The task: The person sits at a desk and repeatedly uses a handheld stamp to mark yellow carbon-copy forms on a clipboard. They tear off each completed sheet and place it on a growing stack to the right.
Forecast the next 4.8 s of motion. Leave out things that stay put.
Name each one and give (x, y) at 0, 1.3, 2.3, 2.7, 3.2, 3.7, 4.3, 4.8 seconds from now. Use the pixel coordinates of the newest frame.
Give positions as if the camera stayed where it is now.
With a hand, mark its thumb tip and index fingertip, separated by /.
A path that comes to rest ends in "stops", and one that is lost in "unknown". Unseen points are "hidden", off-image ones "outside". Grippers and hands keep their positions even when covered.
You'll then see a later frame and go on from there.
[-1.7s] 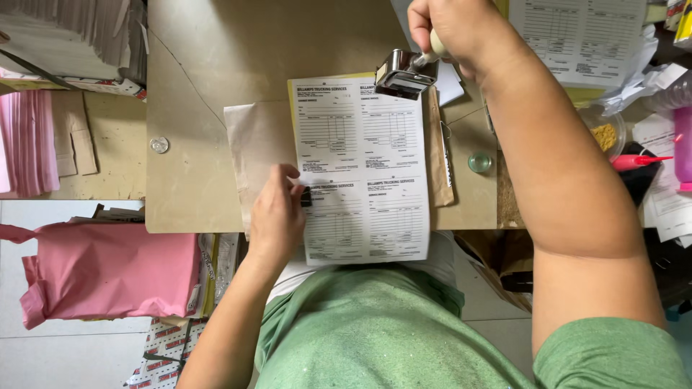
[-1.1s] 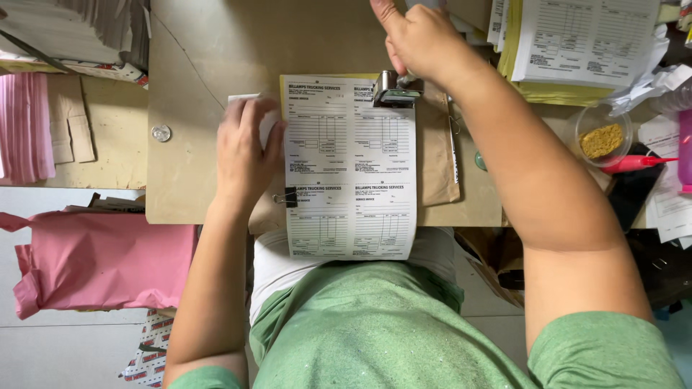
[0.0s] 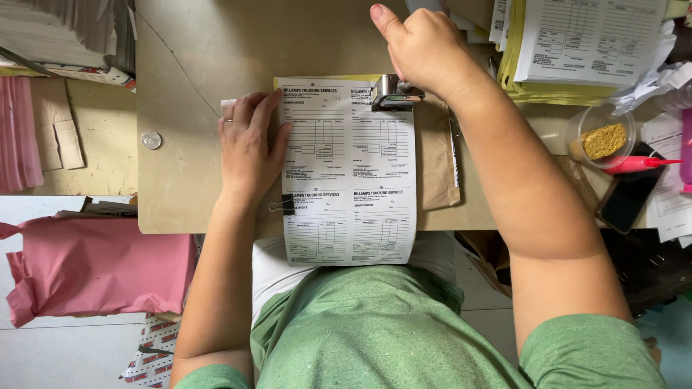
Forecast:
left hand: (289, 124)/(277, 94) (314, 143)/(284, 96) (324, 153)/(281, 90) (322, 157)/(291, 99) (333, 172)/(296, 119) (329, 168)/(287, 96) (335, 175)/(299, 113) (331, 173)/(281, 94)
right hand: (374, 8)/(403, 79) (378, 16)/(423, 60) (383, 19)/(424, 63) (378, 34)/(410, 80) (383, 22)/(428, 58) (384, 25)/(420, 72) (384, 22)/(427, 61) (386, 27)/(427, 62)

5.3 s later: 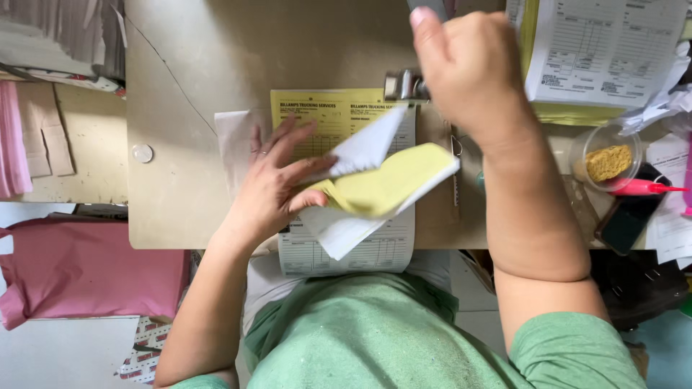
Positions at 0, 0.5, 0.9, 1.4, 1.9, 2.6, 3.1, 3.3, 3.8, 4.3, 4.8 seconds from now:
metal numbering stamp: (409, 85) (396, 108) (391, 109) (399, 103) (391, 109) (394, 110) (395, 107) (409, 77) (395, 110) (389, 109) (404, 96)
left hand: (327, 203)/(333, 162) (336, 193)/(293, 118) (328, 189)/(278, 110) (338, 188)/(314, 185) (317, 171)/(273, 112) (327, 182)/(319, 173) (330, 172)/(289, 107) (334, 215)/(337, 164) (335, 195)/(286, 121) (334, 196)/(281, 114) (332, 182)/(324, 188)
right hand: (416, 11)/(443, 73) (391, 39)/(434, 78) (389, 41)/(421, 88) (394, 31)/(438, 78) (390, 39)/(428, 80) (386, 39)/(430, 78) (391, 46)/(425, 86) (420, 1)/(461, 63) (390, 39)/(431, 79) (388, 41)/(429, 83) (404, 21)/(447, 72)

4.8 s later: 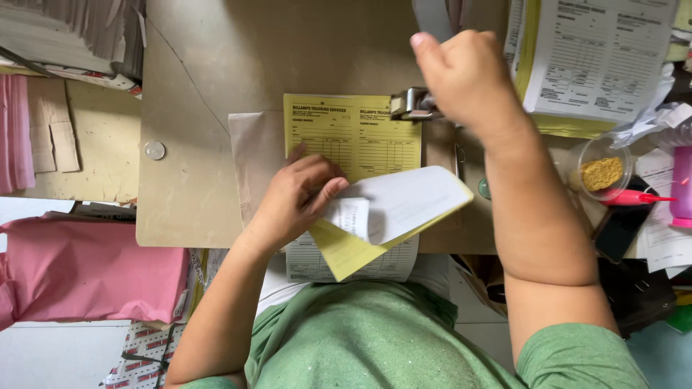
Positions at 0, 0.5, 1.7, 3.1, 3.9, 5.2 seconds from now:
metal numbering stamp: (414, 104) (401, 119) (408, 110) (399, 115) stops
left hand: (345, 182)/(336, 189) (337, 181)/(297, 120) (348, 197)/(329, 145) (343, 174)/(305, 118) (338, 175)/(302, 120) (339, 172)/(299, 118)
right hand: (417, 34)/(456, 82) (401, 57)/(440, 90) (413, 42)/(446, 91) (397, 60)/(420, 105) (400, 57)/(441, 86) (399, 59)/(435, 100)

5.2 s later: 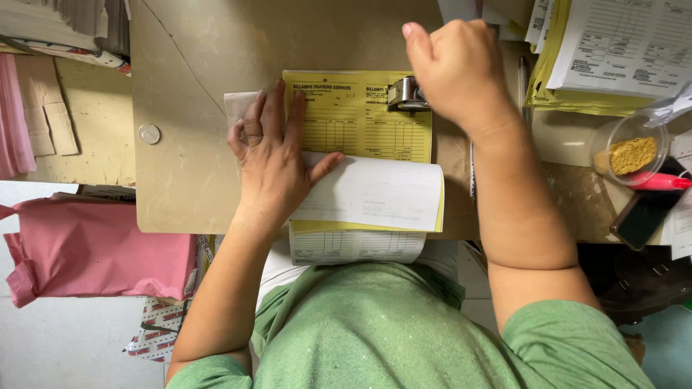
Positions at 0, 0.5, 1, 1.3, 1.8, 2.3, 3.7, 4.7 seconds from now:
metal numbering stamp: (408, 94) (411, 88) (403, 95) (428, 67) (407, 93) (422, 78) (420, 79) (416, 88)
left hand: (341, 155)/(297, 96) (342, 165)/(336, 167) (339, 157)/(299, 101) (350, 187)/(346, 182) (342, 154)/(294, 96) (343, 170)/(344, 178) (338, 169)/(334, 180) (348, 172)/(341, 172)
right hand: (408, 26)/(448, 74) (410, 15)/(461, 58) (403, 32)/(421, 78) outside/(489, 34) (405, 23)/(450, 64) (444, 1)/(482, 42) (423, 4)/(457, 42) (421, 11)/(463, 54)

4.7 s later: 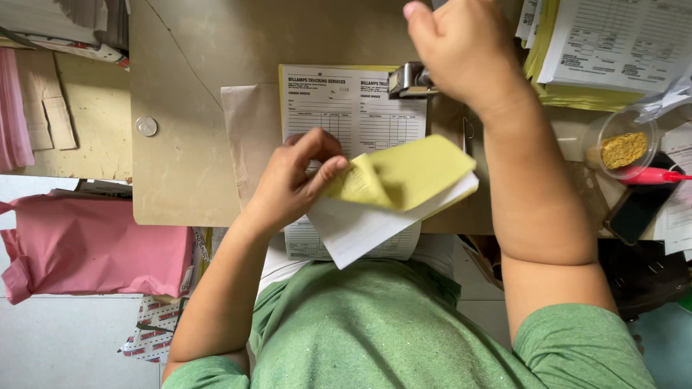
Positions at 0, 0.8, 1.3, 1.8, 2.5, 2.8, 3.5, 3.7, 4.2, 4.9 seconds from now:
metal numbering stamp: (412, 81) (408, 84) (405, 86) (432, 58) (401, 86) (428, 62) (401, 82) (424, 52) (403, 83) (409, 76)
left hand: (345, 160)/(338, 162) (346, 177)/(347, 161) (335, 146)/(292, 86) (344, 170)/(348, 164) (340, 152)/(310, 94) (345, 161)/(328, 170) (340, 150)/(296, 85) (352, 181)/(349, 152) (337, 151)/(305, 106) (340, 162)/(337, 169)

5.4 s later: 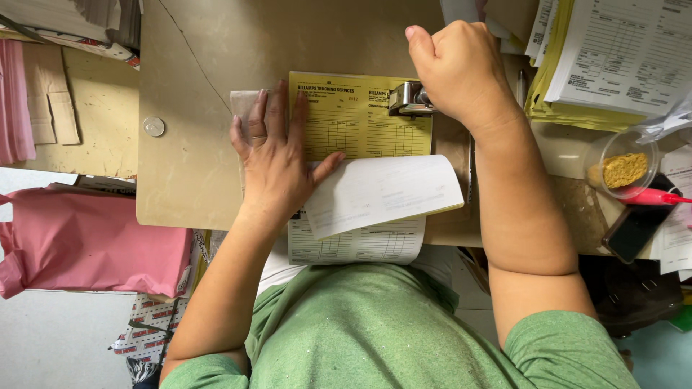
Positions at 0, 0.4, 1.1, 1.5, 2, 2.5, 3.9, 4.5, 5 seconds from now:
metal numbering stamp: (410, 98) (429, 72) (410, 97) (435, 69) (410, 97) (430, 74) (412, 99) (437, 72) (418, 96)
left hand: (342, 155)/(299, 96) (351, 183)/(347, 153) (351, 161)/(307, 100) (358, 186)/(352, 163) (347, 158)/(307, 108) (349, 179)/(354, 176) (347, 156)/(305, 100) (352, 184)/(356, 174) (353, 158)/(308, 100)
right hand: (414, 29)/(453, 68) outside/(479, 64) (413, 30)/(450, 74) outside/(490, 36) (413, 29)/(455, 68) outside/(495, 37) (414, 30)/(454, 70) outside/(488, 62) (420, 24)/(461, 67)

